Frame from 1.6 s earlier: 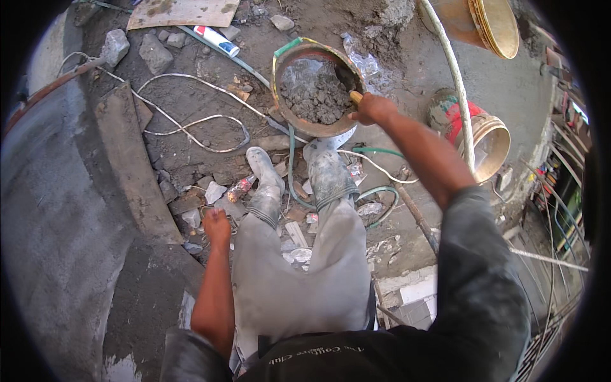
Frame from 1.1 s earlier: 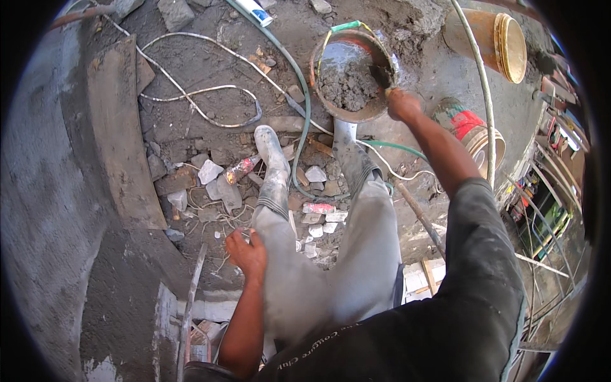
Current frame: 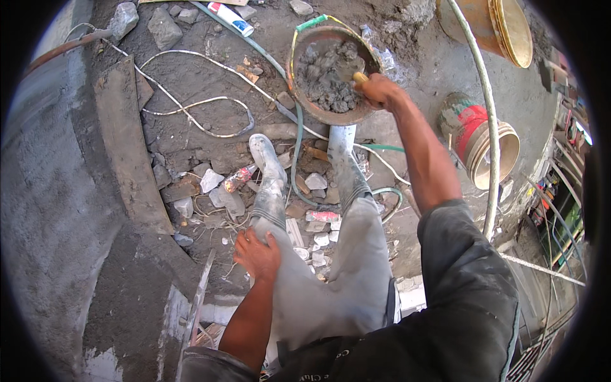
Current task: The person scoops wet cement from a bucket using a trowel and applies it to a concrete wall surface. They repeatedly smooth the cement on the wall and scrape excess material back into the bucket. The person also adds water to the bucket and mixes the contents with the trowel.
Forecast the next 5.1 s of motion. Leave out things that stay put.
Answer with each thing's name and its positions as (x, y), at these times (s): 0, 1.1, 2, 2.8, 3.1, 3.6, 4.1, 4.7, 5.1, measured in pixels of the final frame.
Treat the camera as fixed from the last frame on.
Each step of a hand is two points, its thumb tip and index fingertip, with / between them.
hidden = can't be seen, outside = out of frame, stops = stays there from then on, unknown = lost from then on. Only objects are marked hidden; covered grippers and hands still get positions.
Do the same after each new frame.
wooden-handled trowel: (355, 75) (356, 105) (339, 90) (331, 74) (340, 83) (363, 60) (347, 78) (374, 62) (369, 90)
right hand: (357, 89)/(356, 91) (350, 117)/(355, 121) (327, 93)/(326, 99) (329, 96)/(331, 90) (350, 102)/(355, 99) (369, 72)/(367, 60) (356, 90)/(351, 83) (379, 61)/(380, 54) (370, 102)/(377, 101)

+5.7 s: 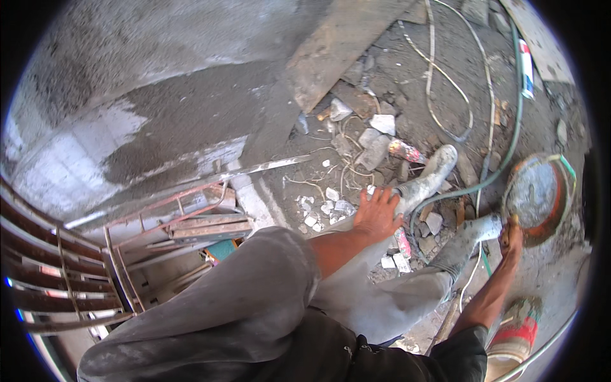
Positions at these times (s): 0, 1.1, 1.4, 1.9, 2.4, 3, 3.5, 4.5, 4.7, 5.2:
wooden-handled trowel: (514, 219) (543, 224) (533, 182) (525, 198) (549, 220) (521, 213) (528, 179) (516, 199) (532, 187) (545, 198)
right hand: (508, 220)/(507, 222) (538, 232)/(540, 235) (519, 197)/(527, 191) (510, 227)/(518, 216) (537, 238)/(538, 237) (505, 222)/(506, 221) (530, 181)/(526, 183) (508, 207)/(511, 209) (529, 188)/(526, 190) (534, 210)/(539, 207)

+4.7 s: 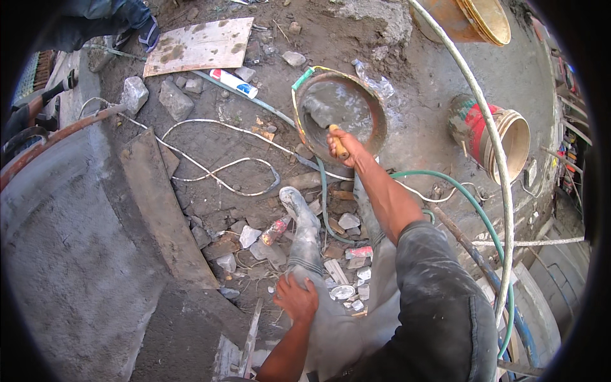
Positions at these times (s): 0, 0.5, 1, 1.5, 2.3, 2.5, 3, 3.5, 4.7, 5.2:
wooden-handled trowel: (329, 126) (346, 105) (348, 134) (351, 104) (354, 91) (345, 111) (342, 142) (344, 120) (332, 140) (358, 127)
right hand: (329, 129)/(330, 134) (354, 124)/(354, 115) (370, 148)/(365, 141) (355, 124)/(355, 113) (365, 105)/(367, 102) (357, 130)/(355, 119) (357, 167)/(359, 162) (348, 136)/(350, 136) (330, 139)/(332, 144) (355, 128)/(358, 130)

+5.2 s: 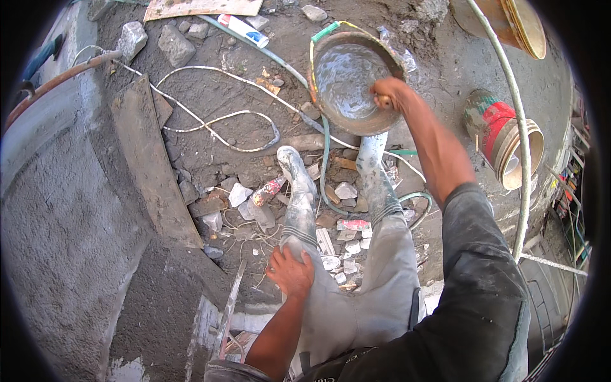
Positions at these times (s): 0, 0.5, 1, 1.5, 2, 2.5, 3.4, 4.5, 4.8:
wooden-handled trowel: (375, 92) (355, 95) (357, 81) (368, 105) (373, 84) (362, 104) (380, 98) (343, 90) (369, 100)
right hand: (372, 92)/(375, 94) (367, 124)/(364, 104) (372, 93)/(373, 91) (369, 132)/(371, 123) (368, 99)/(373, 95) (377, 129)/(372, 113) (380, 123)/(381, 120) (368, 118)/(364, 111) (390, 115)/(387, 112)

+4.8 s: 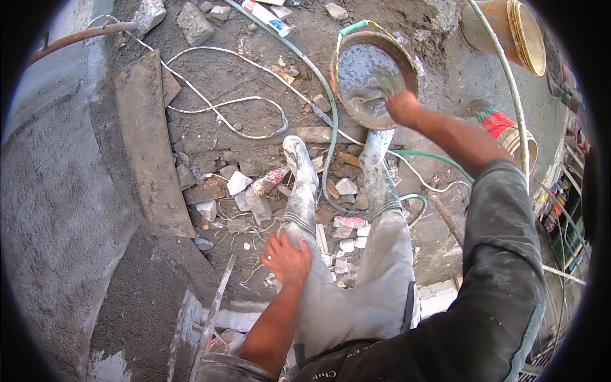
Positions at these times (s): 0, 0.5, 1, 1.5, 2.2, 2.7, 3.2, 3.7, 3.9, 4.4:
cement bucket with green handle grip: (374, 79) (374, 79) (374, 79) (374, 79) (375, 82) (357, 101) (275, 215) (258, 269) (254, 277) (236, 270)
wooden-handled trowel: (381, 97) (396, 78) (374, 110) (410, 123) (450, 154) (464, 158) (468, 128) (377, 108) (330, 94) (173, 176)
left hand: (301, 242)/(281, 232) (296, 242)/(276, 233) (302, 241)/(282, 232) (313, 231)/(290, 221) (385, 60)/(367, 36) (406, 138)/(383, 130) (289, 245)/(294, 237) (252, 295)/(254, 292) (250, 305)/(254, 302) (239, 293)/(243, 291)
right hand: (400, 113)/(397, 110) (399, 95)/(402, 87) (373, 127)/(375, 126) (411, 161)/(418, 151) (432, 178)/(443, 172) (445, 183)/(455, 180) (462, 158)/(475, 142) (403, 135)/(408, 111) (363, 97)/(364, 79) (182, 180)/(171, 167)

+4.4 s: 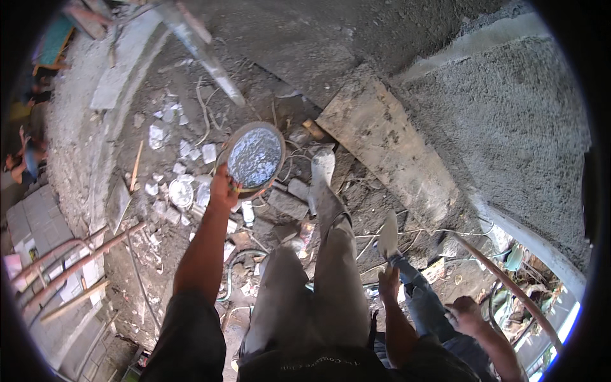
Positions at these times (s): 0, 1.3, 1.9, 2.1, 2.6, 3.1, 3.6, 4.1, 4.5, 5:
cement bucket with green handle grip: (251, 159) (248, 120) (249, 128) (249, 127) (252, 129) (249, 127) (249, 127) (247, 127) (249, 129) (252, 133)
wooden-handled trowel: (388, 248) (333, 70) (292, 107) (310, 104) (326, 52) (305, 67) (317, 94) (293, 44) (303, 61) (271, 113)
left hand: (224, 161)/(227, 174) (230, 140)/(232, 143) (223, 152)/(233, 154) (221, 150)/(231, 152) (220, 159)/(227, 159) (220, 151)/(227, 150) (219, 152)/(226, 153) (220, 155)/(227, 156) (220, 153)/(226, 153) (243, 252)/(228, 245)
right hand: (381, 271)/(391, 267) (339, 76)/(348, 76) (316, 126)/(315, 114) (324, 128)/(329, 118) (327, 59)/(335, 54) (316, 86)/(326, 83) (325, 101)/(335, 99) (295, 40)/(306, 36) (313, 74)/(322, 68) (289, 127)/(283, 112)

